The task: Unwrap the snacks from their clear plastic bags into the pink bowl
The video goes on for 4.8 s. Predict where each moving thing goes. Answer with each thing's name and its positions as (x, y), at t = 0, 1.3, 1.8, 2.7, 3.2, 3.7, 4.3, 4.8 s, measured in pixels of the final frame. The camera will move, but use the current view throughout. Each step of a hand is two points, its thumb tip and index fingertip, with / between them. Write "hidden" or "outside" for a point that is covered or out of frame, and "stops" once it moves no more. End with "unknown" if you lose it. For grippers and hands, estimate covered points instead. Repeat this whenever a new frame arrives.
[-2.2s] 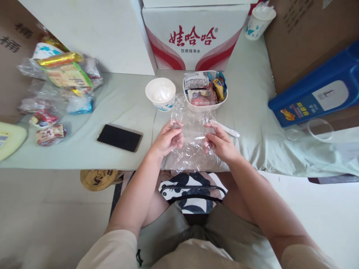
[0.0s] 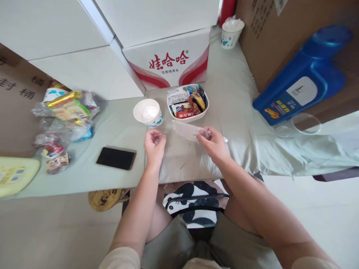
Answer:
clear plastic wrap: (80, 133) hidden hidden (167, 144) (188, 140) (166, 129) (158, 128) (183, 142)
bunch of blue snack packets: (83, 134) hidden hidden (167, 143) (188, 137) (164, 129) (157, 127) (184, 142)
white utility knife: (225, 139) (225, 139) (225, 139) (225, 139) (225, 139) (204, 129) (197, 136) (207, 135)
right hand: (197, 136)/(199, 134) (189, 143)/(187, 148) (186, 152)/(186, 157) (187, 148)/(184, 142) (196, 139)/(197, 134) (209, 137)/(206, 135) (201, 139)/(197, 140) (200, 144)/(193, 136)

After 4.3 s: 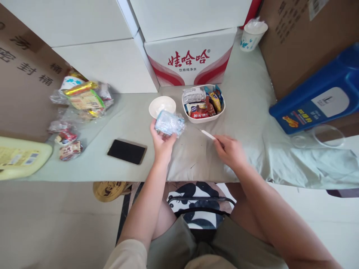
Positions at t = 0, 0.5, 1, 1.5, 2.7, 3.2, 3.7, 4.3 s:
clear plastic wrap: (171, 124) (195, 141) (183, 142) (190, 142) (183, 161) (182, 161) (184, 160) (191, 159)
bunch of blue snack packets: (169, 123) (195, 141) (194, 145) (193, 141) (186, 151) (184, 152) (194, 148) (204, 144)
white utility knife: (210, 136) (220, 136) (224, 137) stops
left hand: (179, 132)/(157, 118) (191, 146)/(190, 140) (171, 138)/(170, 138) (175, 143)/(176, 140) (176, 155)/(177, 149) (176, 148)/(174, 150) (182, 149)/(178, 148) (181, 143)/(179, 141)
right hand: (215, 140)/(210, 141) (214, 145)/(207, 136) (209, 146)/(206, 145) (210, 145)/(206, 136) (191, 159)/(187, 156) (187, 159)/(183, 147) (189, 156)/(188, 145) (200, 146)/(201, 139)

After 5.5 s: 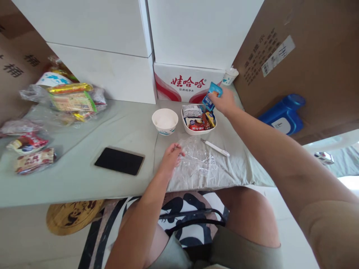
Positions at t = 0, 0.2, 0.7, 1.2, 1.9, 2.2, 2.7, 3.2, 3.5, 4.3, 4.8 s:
clear plastic wrap: (197, 161) (196, 159) (195, 160) (196, 161) (195, 159) (195, 160) (195, 158) (188, 161) (186, 163) (184, 162) (191, 163)
bunch of blue snack packets: (212, 96) (207, 99) (205, 107) (210, 103) (206, 104) (208, 112) (212, 116) stops
left hand: (183, 150)/(180, 149) (182, 150)/(179, 148) (183, 150)/(180, 148) (182, 149)/(179, 148) (182, 148)/(179, 148) (183, 148)/(179, 148) (182, 147)/(179, 146) (182, 154)/(178, 142) (175, 154)/(173, 146) (162, 139)/(160, 135) (175, 171)/(169, 172)
right hand: (210, 94)/(212, 97) (205, 97)/(206, 98) (203, 108)/(199, 103) (207, 105)/(210, 101) (204, 104)/(201, 96) (204, 101)/(202, 106) (200, 103)/(199, 103) (203, 184)/(196, 172) (209, 186)/(203, 180) (218, 180)/(219, 184) (215, 178)/(210, 175)

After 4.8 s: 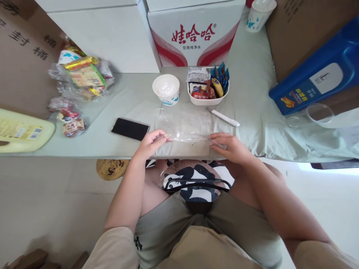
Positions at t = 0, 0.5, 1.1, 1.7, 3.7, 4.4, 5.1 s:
clear plastic wrap: (188, 131) (188, 133) (193, 135) (186, 137) (191, 135) (193, 124) (195, 121)
left hand: (170, 137)/(166, 139) (161, 129)/(157, 128) (167, 132)/(162, 124) (165, 132)/(160, 121) (180, 131)/(180, 131) (187, 124)/(183, 121) (183, 124)/(174, 118)
right hand: (213, 146)/(208, 144) (217, 128)/(216, 132) (224, 124)/(225, 126) (213, 142)/(215, 126) (209, 120)/(204, 134) (200, 124)/(200, 125) (206, 120)/(212, 114)

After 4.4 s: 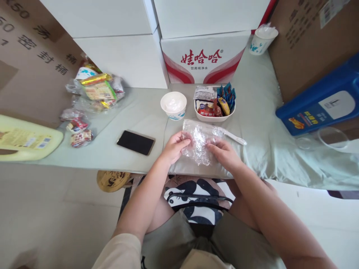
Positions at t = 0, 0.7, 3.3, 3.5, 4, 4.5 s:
white utility knife: (232, 136) (232, 136) (232, 136) (232, 136) (230, 132) (216, 130)
plastic-wrapped red and cream snack pack: (81, 138) (81, 138) (83, 140) (75, 125) (197, 127) (192, 123)
left hand: (194, 142)/(190, 138) (190, 140)/(181, 134) (94, 141)/(85, 136) (87, 121)/(86, 119) (201, 134)/(195, 125) (200, 130)/(187, 117)
right hand: (208, 143)/(207, 143) (214, 139)/(219, 131) (197, 145)/(198, 147) (197, 145)/(197, 147) (236, 139)/(234, 132) (224, 135)/(219, 136)

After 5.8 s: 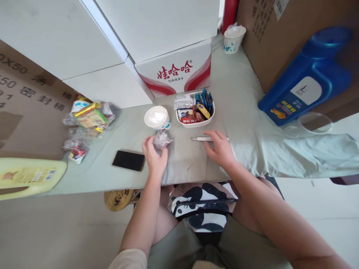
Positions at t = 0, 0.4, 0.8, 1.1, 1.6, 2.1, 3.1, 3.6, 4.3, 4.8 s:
white utility knife: (205, 139) (213, 142) stops
pale pink bowl of snacks: (194, 110) (195, 111) (216, 110) (244, 89) (238, 60) (208, 49) hidden hidden hidden hidden
white paper cup with blue pattern: (80, 106) (80, 106) (80, 106) (80, 106) (80, 106) (80, 106) (77, 111) (65, 119) (68, 115) (40, 120)
left hand: (163, 147)/(156, 137) (174, 151)/(171, 141) (204, 136)/(200, 120) (222, 121)/(224, 103) (209, 120)/(217, 106) (163, 148)/(167, 135) (87, 117)/(76, 107) (41, 127)/(30, 126) (68, 125)/(66, 122) (35, 120)/(36, 115)
right hand: (206, 143)/(202, 135) (205, 128)/(198, 119) (221, 121)/(216, 119) (242, 111)/(238, 108) (223, 92)/(226, 87) (192, 135)/(189, 129) unknown

